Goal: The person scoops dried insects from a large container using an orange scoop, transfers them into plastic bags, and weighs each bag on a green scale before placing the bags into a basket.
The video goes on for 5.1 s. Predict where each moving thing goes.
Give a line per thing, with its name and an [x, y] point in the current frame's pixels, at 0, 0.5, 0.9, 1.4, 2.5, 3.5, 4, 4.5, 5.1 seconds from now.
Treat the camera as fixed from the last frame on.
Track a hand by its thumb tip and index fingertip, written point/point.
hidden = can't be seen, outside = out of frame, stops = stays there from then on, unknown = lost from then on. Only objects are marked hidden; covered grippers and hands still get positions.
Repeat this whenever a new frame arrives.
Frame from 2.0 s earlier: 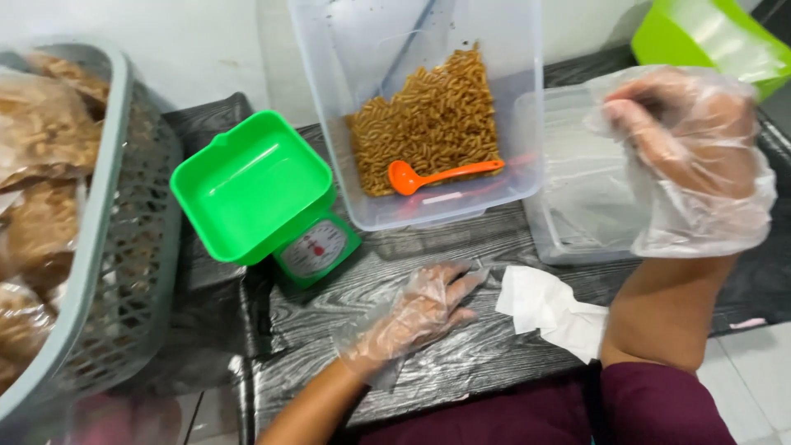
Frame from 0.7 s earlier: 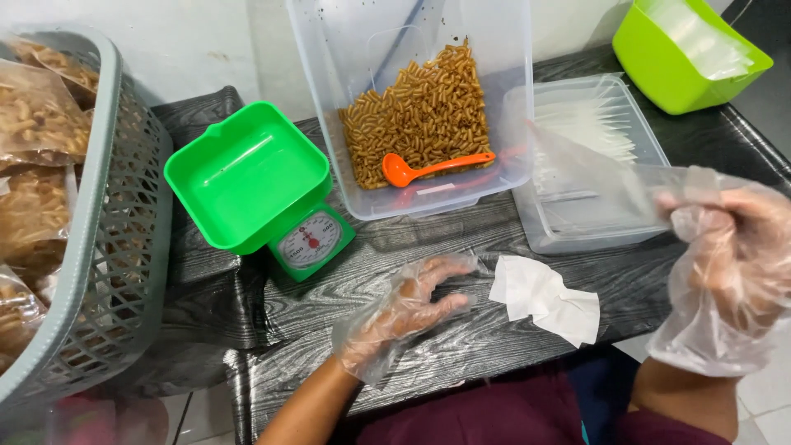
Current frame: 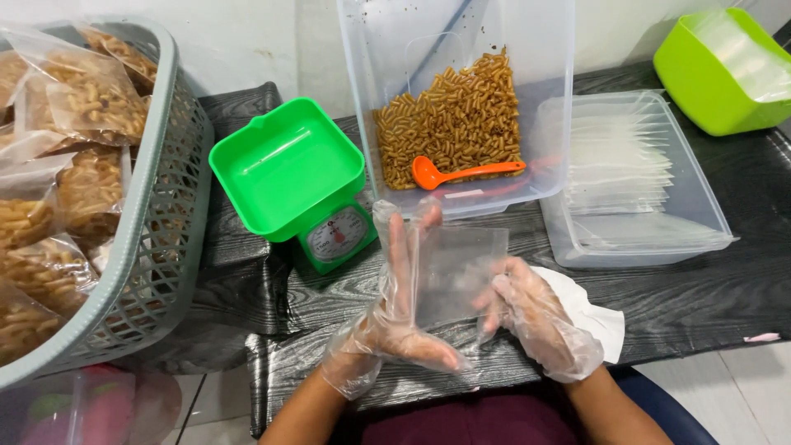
orange plastic scoop: [460, 173] [460, 173] [460, 173] [452, 177] [420, 163] [408, 171] [426, 162] [427, 177] [387, 209]
small clear plastic bag: [457, 272] [453, 287] [443, 297] [403, 257] [401, 257] [402, 256] [391, 257] [382, 252] [378, 254]
left hand: [462, 375]/[395, 213] [470, 332]/[439, 224] [459, 343]/[460, 247] [428, 283]/[400, 223] [431, 284]/[398, 221] [428, 283]/[398, 225] [428, 282]/[391, 228] [415, 265]/[372, 217] [415, 262]/[375, 215]
right hand: [494, 277]/[486, 268] [484, 305]/[486, 270] [477, 312]/[461, 287] [451, 180]/[451, 175] [423, 157]/[422, 130] [419, 163]/[415, 164] [460, 119]/[457, 131] [498, 163]/[480, 156] [449, 259]/[435, 239]

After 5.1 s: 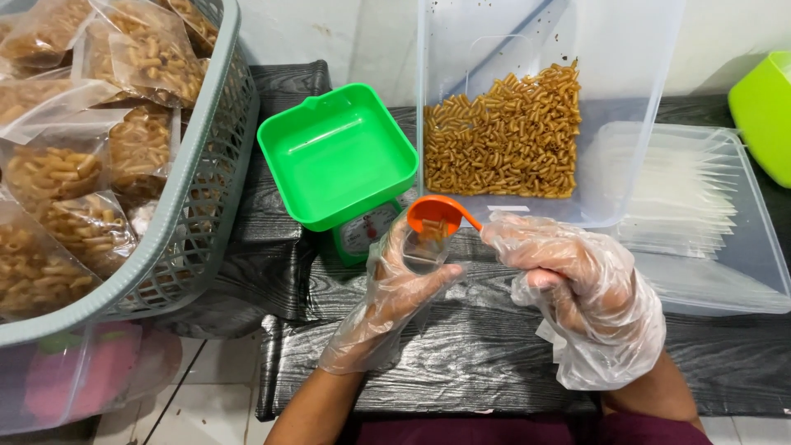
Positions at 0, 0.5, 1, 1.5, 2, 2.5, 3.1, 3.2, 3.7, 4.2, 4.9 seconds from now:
orange plastic scoop: [467, 215] [471, 217] [546, 157] [498, 172] [461, 174] [491, 176] [481, 210] [479, 214] [477, 220] [555, 177] [465, 177]
right hand: [527, 279]/[507, 254] [531, 289]/[500, 264] [571, 134]/[562, 143] [501, 151]/[491, 163] [479, 164]/[472, 170] [541, 138]/[515, 155] [539, 247]/[516, 247] [540, 263]/[506, 255] [538, 284]/[505, 279] [585, 156]/[571, 149] [473, 174]/[467, 173]

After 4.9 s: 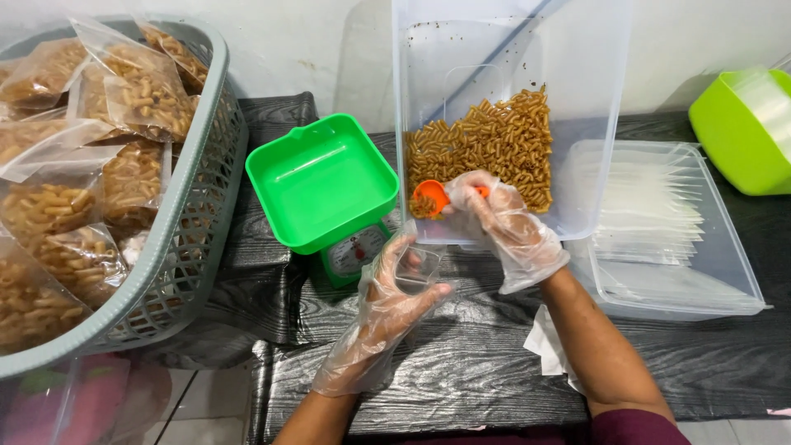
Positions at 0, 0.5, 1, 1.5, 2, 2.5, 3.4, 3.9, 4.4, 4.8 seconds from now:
orange plastic scoop: [444, 197] [480, 200] [453, 241] [466, 170] [438, 188] [459, 196] [462, 225] [466, 220] [500, 191] [454, 191]
right hand: [451, 193]/[446, 193] [532, 202]/[518, 207] [505, 299]/[475, 289] [492, 214]/[477, 210] [450, 195]/[445, 192] [486, 166]/[473, 181] [528, 265]/[502, 260] [537, 276]/[505, 273] [505, 179]/[498, 182] [463, 192]/[458, 193]

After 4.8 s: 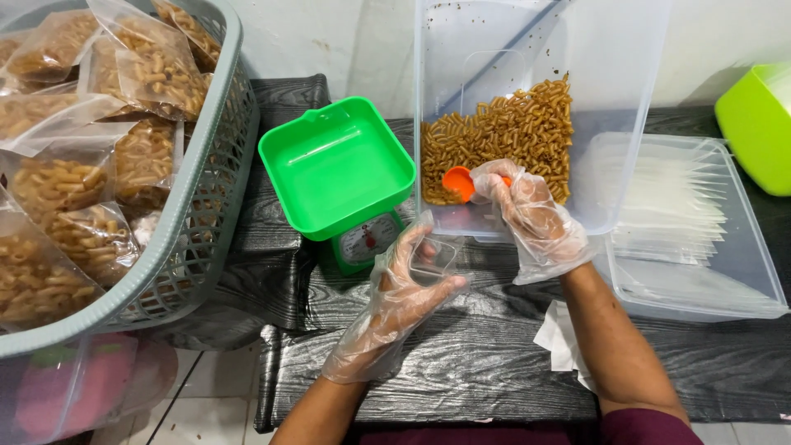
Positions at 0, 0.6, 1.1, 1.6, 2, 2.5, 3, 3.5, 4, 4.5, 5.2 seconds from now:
orange plastic scoop: [468, 183] [478, 192] [486, 185] [483, 222] [482, 230] [559, 125] [491, 167] [498, 172] [492, 206] [502, 196] [517, 190]
right hand: [478, 184]/[472, 185] [509, 156]/[488, 177] [535, 157]/[510, 170] [586, 258]/[529, 254] [555, 286]/[519, 282] [556, 145]/[546, 151] [501, 172]/[494, 172] [529, 149]/[524, 158] [556, 248]/[534, 232] [559, 251]/[529, 240] [513, 177]/[506, 180]

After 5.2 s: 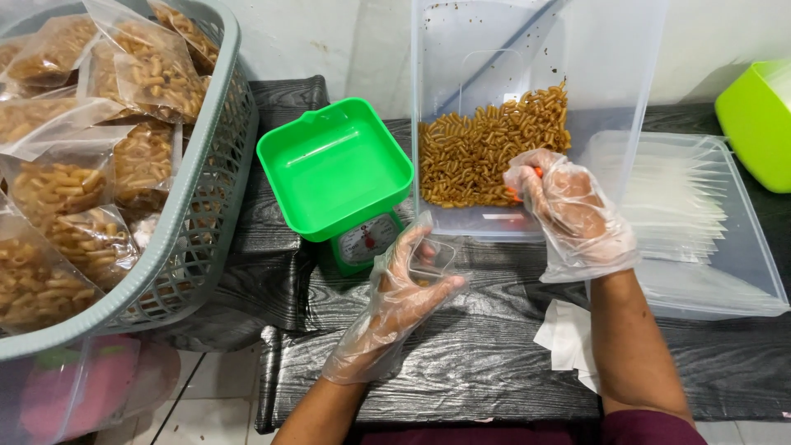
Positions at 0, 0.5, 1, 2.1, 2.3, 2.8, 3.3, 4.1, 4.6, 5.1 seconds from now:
orange plastic scoop: [515, 189] [466, 182] [478, 179] [478, 227] [480, 228] [505, 184] [452, 187] [494, 181] [486, 215] [471, 230]
right hand: [512, 176]/[505, 180] [473, 182]/[469, 187] [520, 153]/[504, 167] [522, 303]/[504, 287] [530, 297]/[506, 282] [506, 177]/[491, 181] [465, 189]/[457, 192] [541, 161]/[520, 169] [573, 257]/[533, 253] [559, 273]/[512, 262]

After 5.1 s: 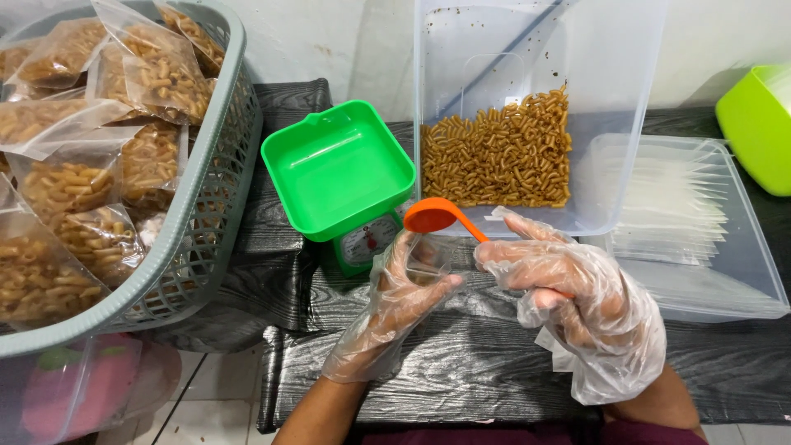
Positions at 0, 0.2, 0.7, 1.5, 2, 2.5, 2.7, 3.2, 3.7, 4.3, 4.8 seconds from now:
orange plastic scoop: [472, 229] [489, 189] [454, 168] [484, 180] [504, 191] [473, 221] [483, 213] [502, 185] [449, 185] [482, 184] [494, 199]
right hand: [559, 271]/[513, 261] [545, 253]/[508, 243] [469, 189]/[457, 184] [535, 147]/[513, 156] [597, 181]/[572, 189] [559, 272]/[516, 261] [550, 267]/[515, 252] [510, 182]/[499, 184] [465, 194]/[455, 192] [533, 152]/[504, 167] [585, 223]/[555, 217]

